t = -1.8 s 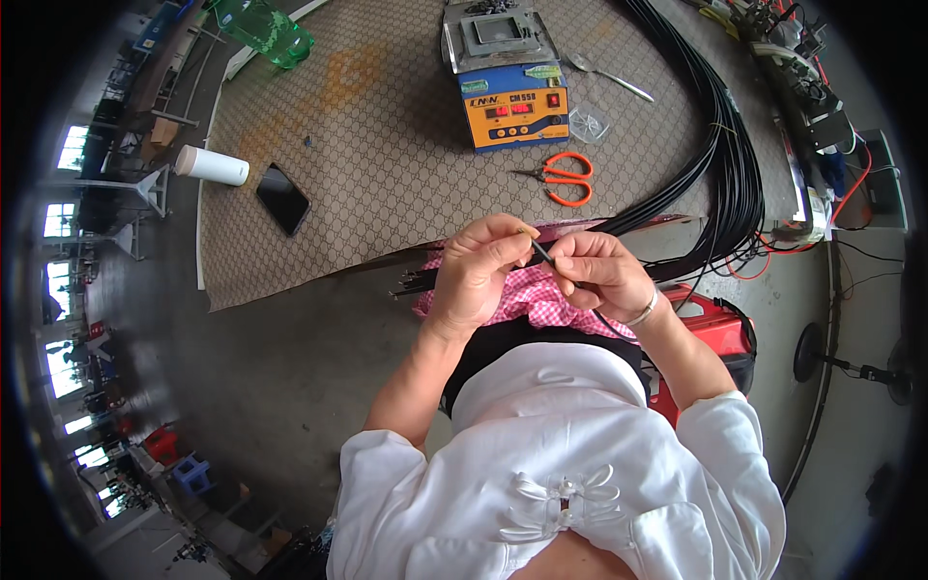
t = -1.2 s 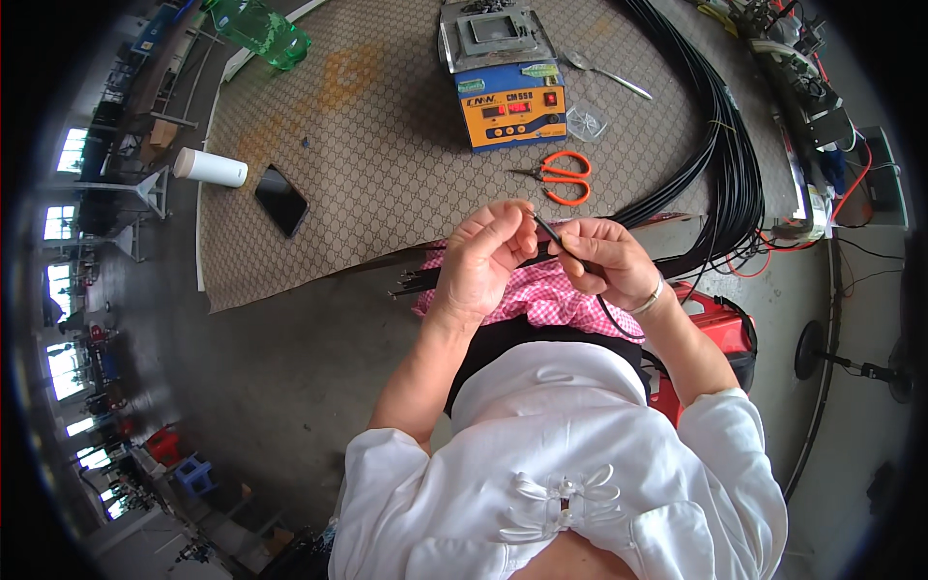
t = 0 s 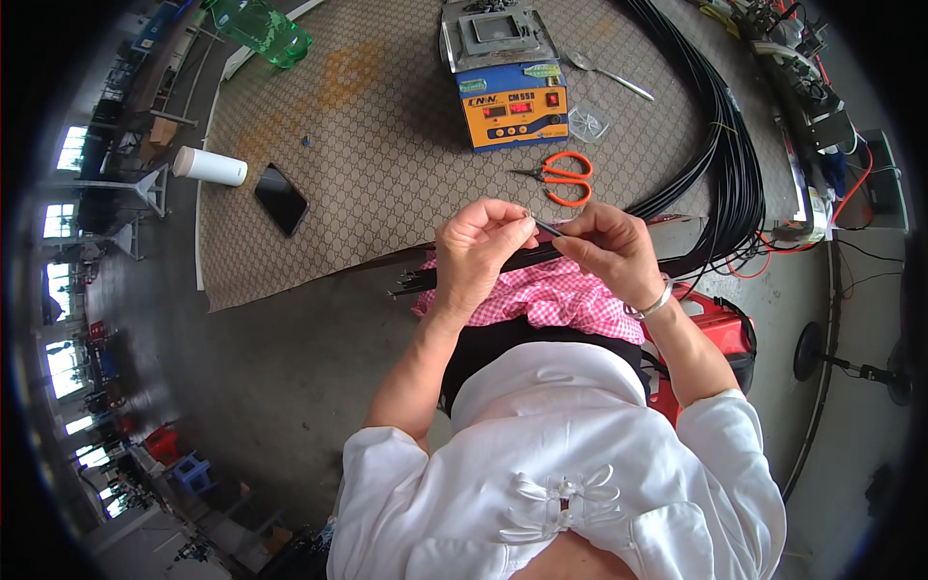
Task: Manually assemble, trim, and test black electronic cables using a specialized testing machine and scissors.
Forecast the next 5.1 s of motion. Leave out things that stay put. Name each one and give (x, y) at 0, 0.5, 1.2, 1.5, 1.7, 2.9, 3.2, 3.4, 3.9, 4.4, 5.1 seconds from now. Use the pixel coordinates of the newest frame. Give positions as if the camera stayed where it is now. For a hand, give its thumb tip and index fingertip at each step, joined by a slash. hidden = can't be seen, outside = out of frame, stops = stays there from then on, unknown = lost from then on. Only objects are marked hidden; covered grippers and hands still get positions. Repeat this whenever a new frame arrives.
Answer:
left hand: (524, 223)/(526, 212) (520, 216)/(525, 213) (506, 198)/(534, 210) (510, 197)/(532, 209) (513, 200)/(532, 209) (511, 209)/(530, 213) (508, 209)/(528, 210) (507, 209)/(527, 211) (506, 204)/(528, 209) (518, 213)/(535, 206) (511, 209)/(534, 206)
right hand: (564, 241)/(568, 238) (557, 240)/(560, 239) (578, 223)/(565, 242) stops

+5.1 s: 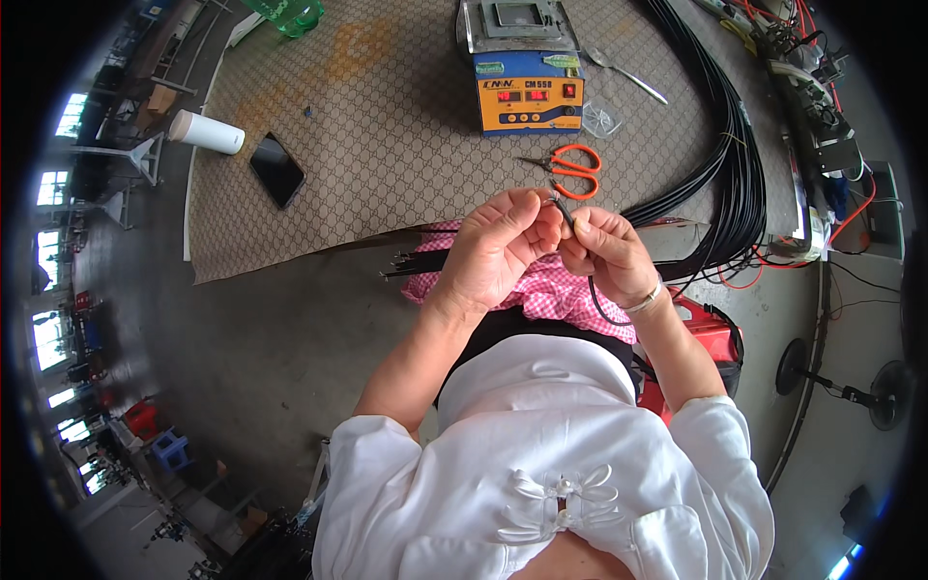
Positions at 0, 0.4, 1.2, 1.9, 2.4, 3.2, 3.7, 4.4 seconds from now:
black cable: (566, 213) (565, 211) (621, 138) (580, 154) (597, 144) (622, 125) (628, 118) (605, 62)
left hand: (523, 196)/(546, 195) (530, 198)/(547, 192) (523, 199)/(535, 196) (536, 138)/(557, 150) (534, 149)/(555, 154) (527, 187)/(540, 186) (522, 193)/(535, 191) (514, 197)/(525, 195)
right hand: (585, 218)/(570, 232) (585, 217)/(570, 231) (637, 141)/(631, 143) (603, 152)/(595, 156) (617, 140)/(612, 146) (635, 120)/(636, 122) (639, 117)/(640, 118) (620, 59)/(623, 59)

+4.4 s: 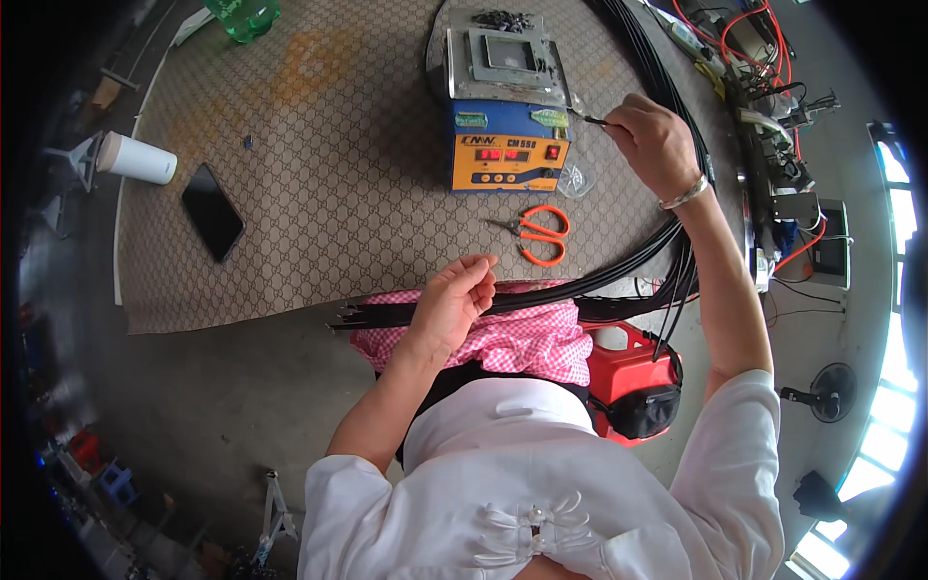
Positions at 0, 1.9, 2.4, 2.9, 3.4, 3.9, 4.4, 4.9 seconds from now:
black cable: (597, 122) (532, 56) (539, 60) (535, 59) (539, 65) (544, 61) (528, 73) (507, 105)
right hand: (615, 122)/(617, 122) (536, 44)/(544, 44) (544, 51)/(551, 53) (542, 50)/(547, 53) (548, 59)/(553, 64) (555, 56)/(554, 60) (544, 74)/(530, 87) (531, 101)/(515, 118)

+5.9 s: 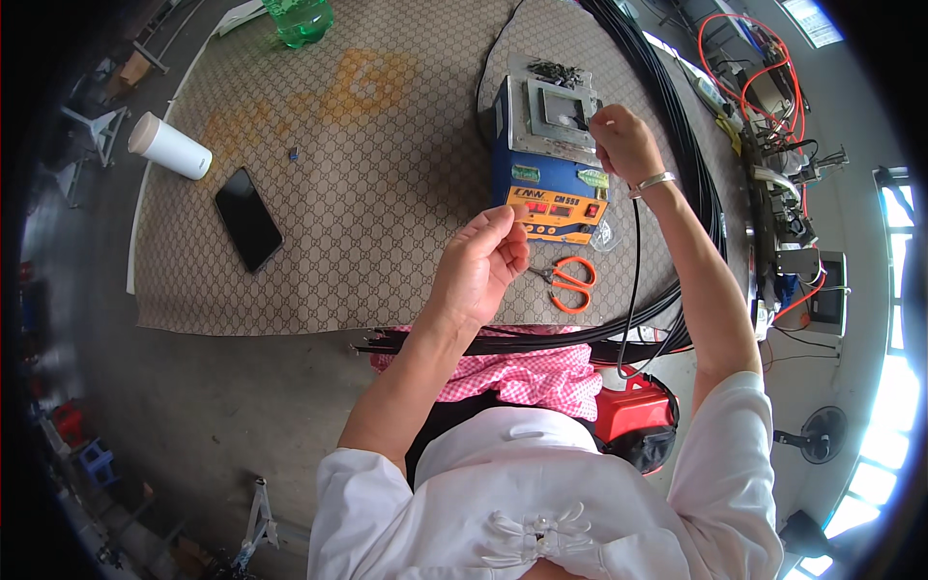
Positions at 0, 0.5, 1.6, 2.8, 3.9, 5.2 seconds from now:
black cable: (586, 128) (576, 127) (551, 268) (509, 354) (509, 352) (525, 356)
orange-handled scissors: (564, 281) (564, 281) hidden (558, 291) (562, 329) (563, 295)
left hand: (501, 212)/(519, 210) (500, 216)/(516, 213) (536, 259)/(550, 243) (500, 298)/(516, 278) (508, 300)/(523, 290) (529, 313)/(530, 301)
right hand: (596, 125)/(593, 126) (591, 127)/(586, 127) (559, 282)/(556, 271) (563, 295)/(557, 266) (555, 333)/(534, 325) (554, 307)/(557, 292)

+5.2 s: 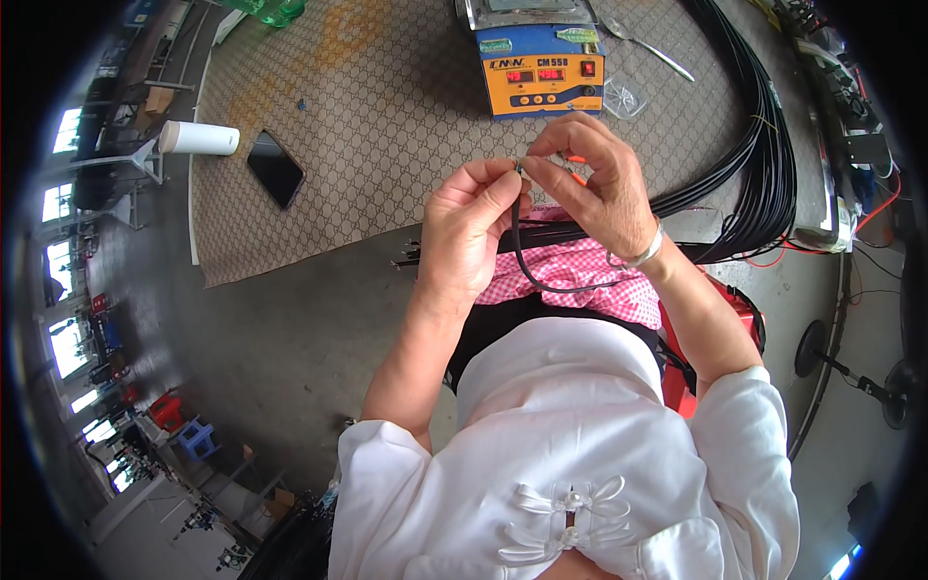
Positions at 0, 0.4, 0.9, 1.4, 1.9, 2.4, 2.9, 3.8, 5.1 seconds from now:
black cable: (516, 225) (526, 219) (677, 260) hidden hidden hidden hidden hidden hidden
black cable: hidden hidden hidden (679, 190) (609, 203) (577, 235) (574, 254) (580, 234) (609, 241)
left hand: (508, 174)/(511, 163) (511, 164)/(518, 152) (553, 242)/(554, 232) (565, 238)/(563, 228) (538, 234)/(535, 218) (544, 260)/(540, 251) (541, 263)/(528, 258) (562, 228)/(566, 218) (552, 195)/(562, 202)
right hand: (538, 165)/(543, 150) (543, 255)/(535, 238) (676, 262)/(680, 261) (681, 196)/(683, 187) (739, 188)/(741, 183) (616, 254)/(613, 241) (613, 267)/(614, 255) (596, 244)/(593, 251) (628, 243)/(615, 263)

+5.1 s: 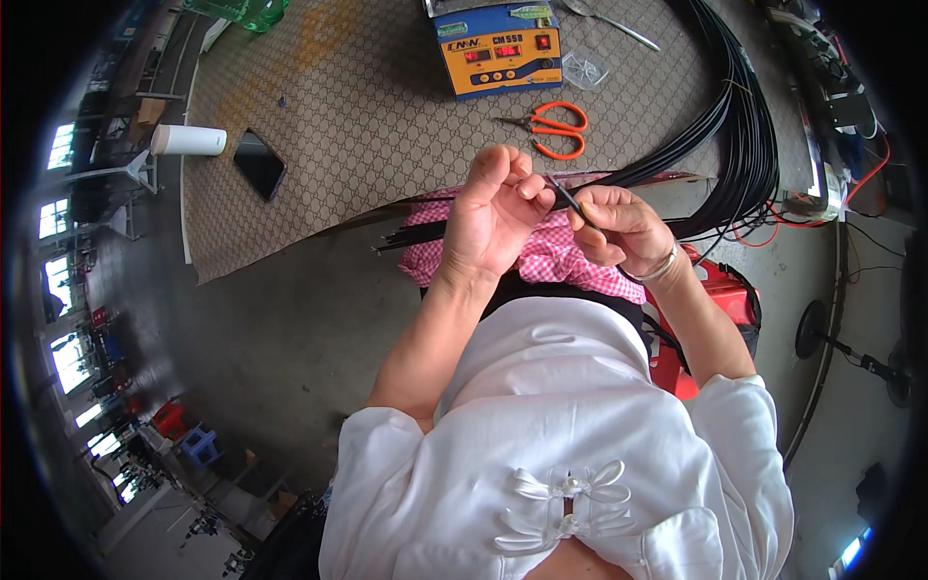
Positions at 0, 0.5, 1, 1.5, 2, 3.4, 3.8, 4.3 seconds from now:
black cable: (571, 202) (556, 202) (557, 195) (556, 194) stops
left hand: (505, 157)/(517, 163) (537, 195)/(538, 186) (532, 181)/(537, 175) (514, 169)/(531, 180) (517, 174)/(527, 185) (509, 181)/(531, 191) (511, 183)/(528, 180) (509, 176)/(529, 182)
right hand: (591, 202)/(579, 223) (568, 218)/(575, 221) (571, 204)/(568, 212) (572, 205)/(571, 212) (571, 214)/(571, 221) stops

